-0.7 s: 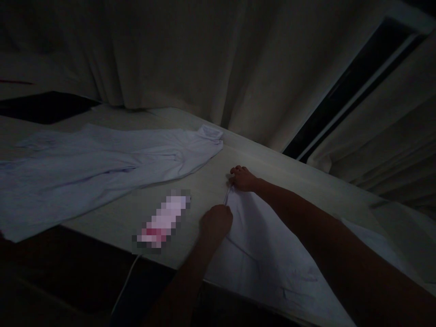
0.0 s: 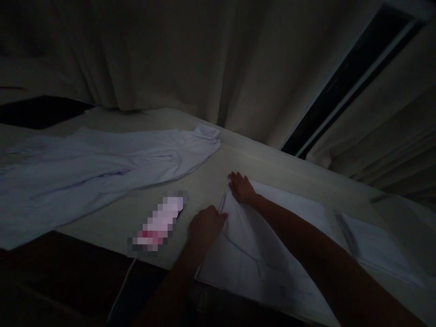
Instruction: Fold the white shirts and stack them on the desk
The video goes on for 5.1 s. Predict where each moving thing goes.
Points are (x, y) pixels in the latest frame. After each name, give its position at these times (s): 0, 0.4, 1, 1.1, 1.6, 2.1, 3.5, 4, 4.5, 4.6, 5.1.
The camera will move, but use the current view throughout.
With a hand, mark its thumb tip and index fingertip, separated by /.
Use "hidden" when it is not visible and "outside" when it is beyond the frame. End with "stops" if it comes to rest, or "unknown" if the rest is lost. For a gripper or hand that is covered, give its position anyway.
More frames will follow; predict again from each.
white shirt: (267, 243) (268, 244) (276, 245) (274, 241) (277, 241) (290, 240) (324, 251) (316, 243) (319, 243) (314, 240) (306, 231)
left hand: (225, 215)/(217, 218) (222, 215)/(218, 220) (243, 211)/(241, 194) (244, 214)/(239, 196) (243, 216)/(237, 198) (256, 213)/(249, 196) (370, 262)/(357, 255) (354, 259)/(345, 249) (349, 249)/(348, 238) (346, 244)/(343, 231) (337, 228)/(329, 209)
right hand: (230, 183)/(229, 175) (231, 183)/(230, 175) (241, 190)/(240, 180) (237, 195)/(236, 183) (238, 197)/(238, 184) (370, 263)/(366, 251) (352, 255)/(350, 251) (352, 258)/(349, 255) (359, 266)/(353, 253) (351, 267)/(344, 258) (344, 267)/(340, 260)

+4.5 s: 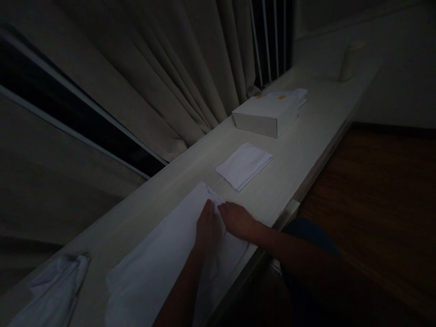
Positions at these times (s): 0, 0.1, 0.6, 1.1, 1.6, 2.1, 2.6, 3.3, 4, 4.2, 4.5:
white shirt: (174, 263) (175, 261) (179, 250) (181, 253) (175, 271) (175, 282) (176, 295) (176, 299) (178, 292) (179, 291) (172, 301)
left hand: (215, 213)/(215, 200) (214, 209)/(212, 197) (217, 191)/(207, 182) (217, 190)/(205, 180) (158, 324)/(158, 299) outside outside outside outside outside outside
right hand: (226, 216)/(221, 210) (226, 222)/(223, 217) (226, 225)/(225, 220) (238, 228)/(235, 222) (246, 225)/(246, 216) (257, 244)/(248, 229) (269, 247)/(261, 248) (253, 234)/(236, 231) (244, 227)/(236, 233) (243, 228)/(235, 233) (238, 244)/(236, 243)

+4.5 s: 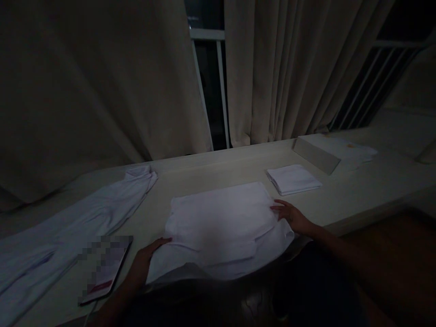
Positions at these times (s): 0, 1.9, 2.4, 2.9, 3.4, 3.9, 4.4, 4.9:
white shirt: (220, 229) (218, 210) (218, 209) (216, 209) (219, 208) (216, 209) stops
left hand: (165, 255)/(171, 242) (172, 212)/(171, 220) (173, 211)/(170, 219) (171, 207)/(165, 217) (214, 224)/(213, 210) (214, 224)/(211, 211) (181, 232)/(167, 225) (162, 236)/(155, 233)
right hand: (278, 223)/(277, 222) (261, 184)/(263, 188) (260, 183)/(262, 181) (255, 185)/(257, 178) (224, 225)/(222, 209) (252, 199)/(256, 190) (221, 201)/(221, 193) (165, 204)/(169, 203)

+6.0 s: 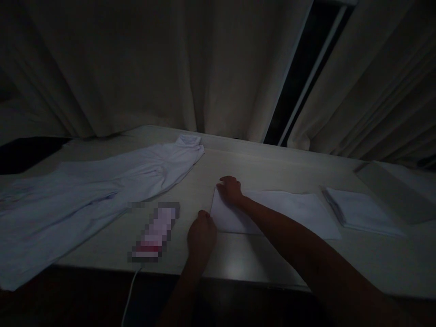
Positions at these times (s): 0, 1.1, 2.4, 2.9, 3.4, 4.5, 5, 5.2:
white shirt: (271, 213) (269, 210) (274, 208) (272, 208) (275, 218) (289, 221) (284, 219) (282, 219)
left hand: (209, 218)/(209, 218) (271, 221)/(270, 207) (241, 219)/(238, 201) (242, 219)/(239, 201) unknown
right hand: (219, 185)/(220, 182) (275, 213)/(274, 199) (249, 219)/(250, 201) (296, 216)/(294, 202) (297, 226)/(296, 212) unknown

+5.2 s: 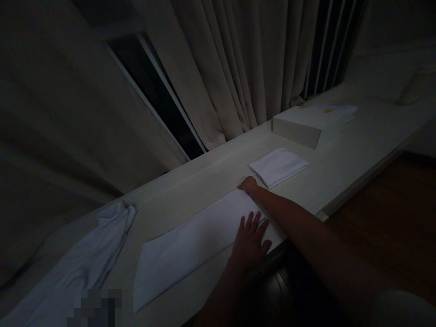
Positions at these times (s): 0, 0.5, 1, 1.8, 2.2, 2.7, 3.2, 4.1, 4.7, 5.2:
left hand: (272, 243)/(268, 220) (271, 243)/(266, 218) (271, 243)/(265, 217) (200, 248)/(193, 232) (164, 269)/(169, 256) (169, 272)/(168, 257) (169, 269)/(165, 254) (173, 251)/(169, 237) (165, 259)/(156, 245) (165, 258)/(156, 245)
right hand: (236, 184)/(239, 184) (245, 197)/(242, 192) (237, 197)/(238, 186) (212, 246)/(209, 226) (239, 212)/(238, 197) (182, 274)/(183, 246) (236, 237)/(233, 218) (214, 218)/(215, 203) (236, 200)/(234, 188) (236, 201)/(235, 188)

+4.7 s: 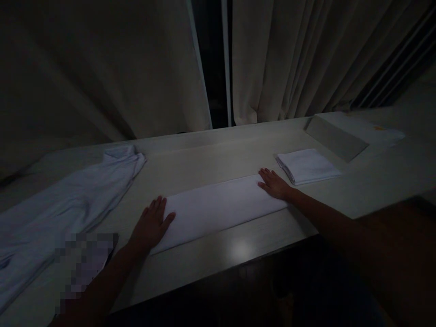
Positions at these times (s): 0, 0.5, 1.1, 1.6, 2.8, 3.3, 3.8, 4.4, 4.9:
white shirt: (218, 209) (220, 208) (222, 211) (227, 248) (221, 206) (227, 210) (226, 213) (228, 214) (224, 211)
left hand: (172, 216)/(165, 200) (173, 216)/(166, 200) (172, 245)/(167, 219) (158, 299)/(163, 266) unknown
right hand: (260, 185)/(259, 172) (260, 185)/(260, 172) (286, 220)/(281, 195) (312, 240)/(299, 226) (279, 180)/(283, 182) (291, 199)/(287, 188) (298, 202)/(293, 193) (292, 207)/(289, 197) (208, 207)/(209, 191)

